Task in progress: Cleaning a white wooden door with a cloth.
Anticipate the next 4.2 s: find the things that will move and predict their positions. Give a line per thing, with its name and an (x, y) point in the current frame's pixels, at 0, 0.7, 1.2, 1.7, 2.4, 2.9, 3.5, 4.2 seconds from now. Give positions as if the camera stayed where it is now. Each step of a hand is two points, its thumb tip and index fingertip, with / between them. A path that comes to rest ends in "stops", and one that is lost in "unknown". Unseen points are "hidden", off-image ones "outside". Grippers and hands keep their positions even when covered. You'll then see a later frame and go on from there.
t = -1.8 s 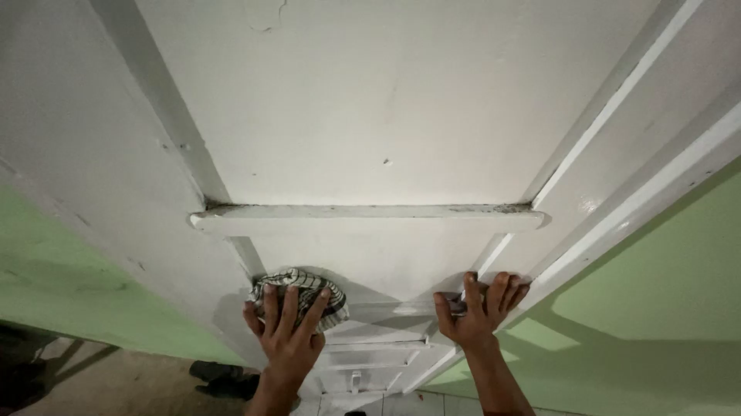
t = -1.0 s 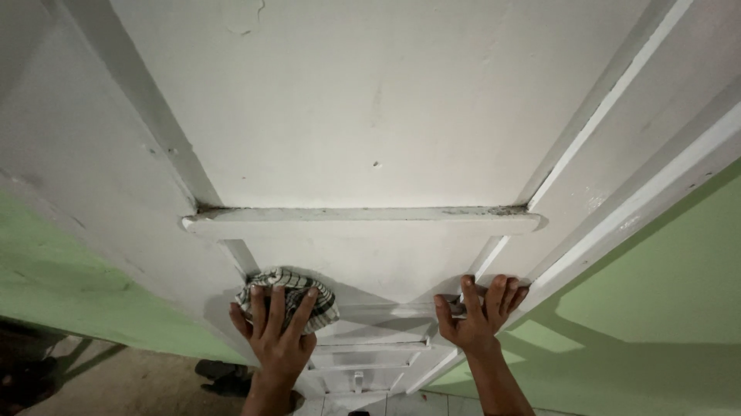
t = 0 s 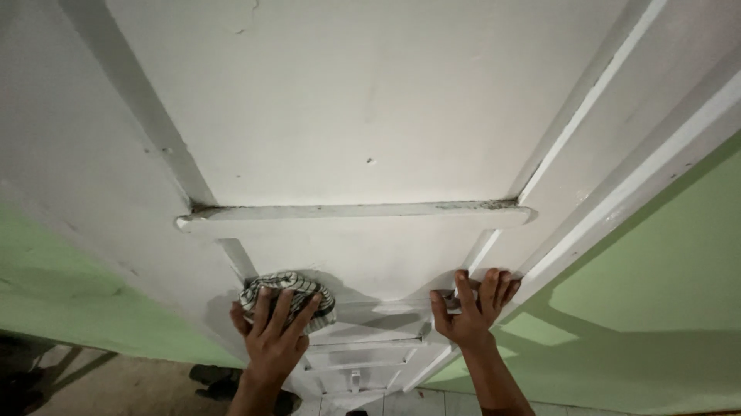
black and white checkered cloth: (287, 302) (303, 298) (311, 297) (320, 293) (324, 296) (317, 290) (290, 297) (289, 305)
left hand: (294, 315)/(314, 298) (311, 314)/(336, 296) (318, 313)/(345, 295) (327, 307)/(357, 290) (332, 311)/(359, 294) (325, 308)/(352, 288) (299, 318)/(316, 293) (303, 324)/(315, 299)

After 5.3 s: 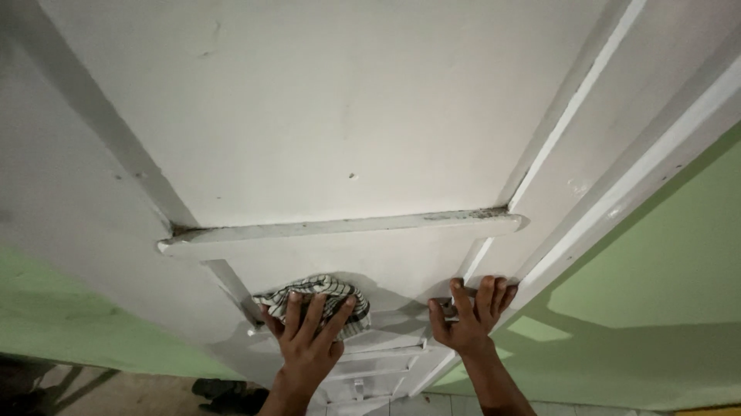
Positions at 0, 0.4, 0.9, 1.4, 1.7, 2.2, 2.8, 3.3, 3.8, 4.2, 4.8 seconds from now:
black and white checkered cloth: (315, 306) (327, 300) (335, 309) (338, 310) (344, 296) (349, 310) (337, 311) (327, 312) (309, 308) (296, 306) (295, 308)
left hand: (324, 324)/(348, 303) (335, 316)/(362, 298) (343, 327)/(369, 307) (344, 329)/(371, 308) (349, 312)/(380, 294) (357, 324)/(383, 308) (342, 326)/(372, 307) (337, 333)/(359, 310) (319, 332)/(340, 305) (307, 326)/(325, 301) (305, 331)/(322, 303)

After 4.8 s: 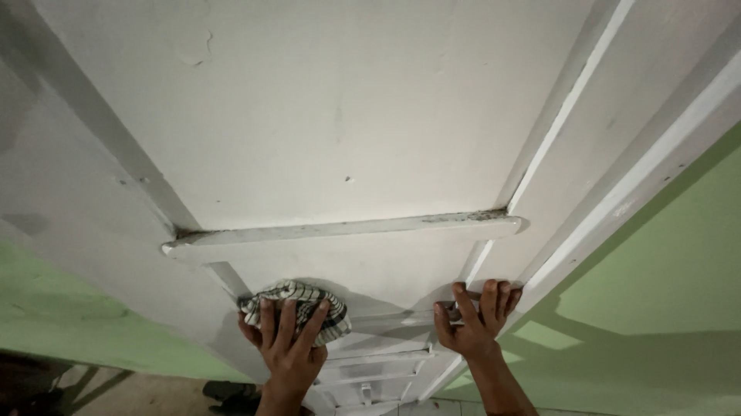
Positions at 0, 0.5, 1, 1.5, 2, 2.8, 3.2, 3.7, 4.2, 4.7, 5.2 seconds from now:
black and white checkered cloth: (296, 312) (321, 308) (335, 311) (331, 310) (321, 315) (331, 318) (332, 307) (330, 310) (339, 314) (339, 319) (338, 311)
left hand: (307, 334)/(323, 307) (329, 327)/(354, 305) (343, 329)/(368, 310) (337, 327)/(363, 309) (330, 338)/(351, 315) (341, 340)/(361, 317) (339, 331)/(364, 307) (341, 336)/(359, 310) (342, 337)/(368, 313) (344, 342)/(368, 319) (344, 334)/(369, 309)
right hand: (440, 306)/(457, 282) (442, 306)/(459, 283) (442, 307)/(458, 283) (435, 306)/(444, 286) (421, 307)/(429, 284) (420, 306)/(429, 282) (411, 308)/(429, 282) (396, 324)/(417, 290) stops

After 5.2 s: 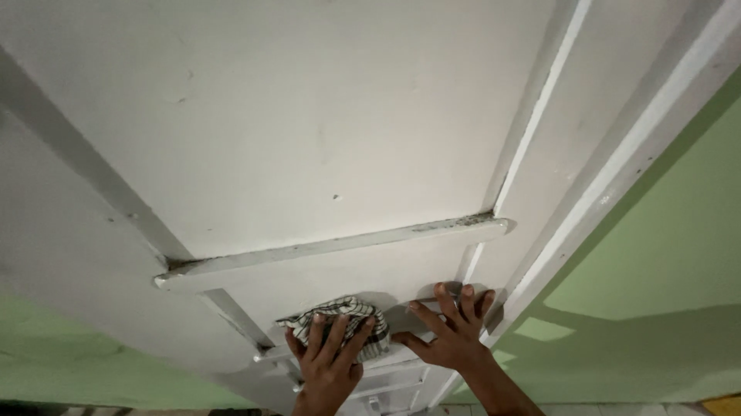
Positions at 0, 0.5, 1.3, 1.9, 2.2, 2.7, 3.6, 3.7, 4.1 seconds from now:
left hand: (343, 350)/(367, 323) (343, 349)/(364, 321) (339, 352)/(362, 324) (348, 345)/(373, 319) (346, 353)/(369, 329) (341, 356)/(365, 330) (342, 352)/(363, 324) (348, 340)/(368, 314) (373, 363)/(362, 321)
right hand: (395, 337)/(411, 300) (395, 337)/(413, 301) (395, 338)/(413, 301) (397, 337)/(412, 303) (396, 336)/(412, 301) (395, 337)/(411, 301) (407, 337)/(421, 304) (405, 346)/(416, 316) (372, 366)/(360, 336)

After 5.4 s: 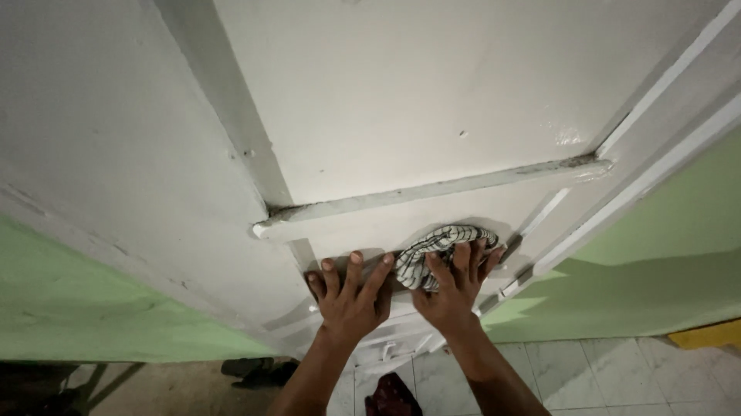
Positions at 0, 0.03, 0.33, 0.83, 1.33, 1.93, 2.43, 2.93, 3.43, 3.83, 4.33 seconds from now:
black and white checkered cloth: (446, 254) (445, 256) (467, 264) (479, 271) (477, 266) (478, 268) (471, 264) (477, 266) (473, 273) (476, 268) (476, 267)
left hand: (388, 276)/(388, 255) (389, 276)/(387, 255) (394, 272)/(391, 252) (398, 274)/(388, 254) (398, 273)/(390, 252) (400, 271)/(392, 252) (408, 279)/(392, 253) stops
right hand: (408, 286)/(429, 248) (415, 289)/(430, 249) (447, 288)/(447, 259) (476, 287)/(455, 272) (446, 277)/(449, 258) (454, 282)/(452, 259) (440, 283)/(447, 256) (443, 284)/(449, 255) (450, 281)/(445, 264) (453, 276)/(445, 262) (448, 282)/(441, 261)

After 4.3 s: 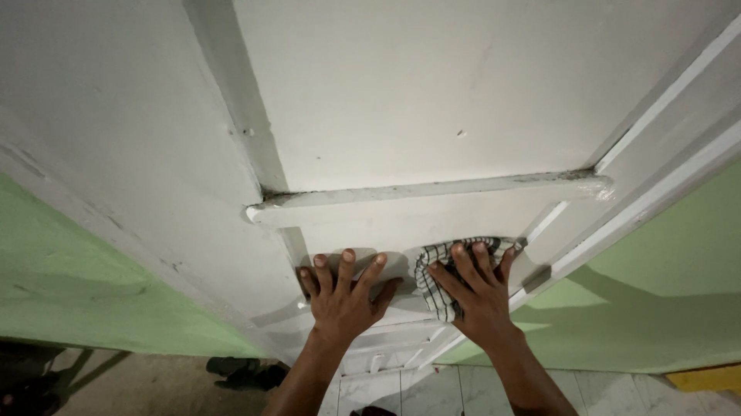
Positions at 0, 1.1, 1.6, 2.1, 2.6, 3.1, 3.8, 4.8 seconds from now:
right hand: (436, 288)/(430, 266) (442, 290)/(424, 268) (437, 293)/(428, 271) (447, 306)/(430, 278) (450, 299)/(431, 279) (446, 293)/(425, 274) stops

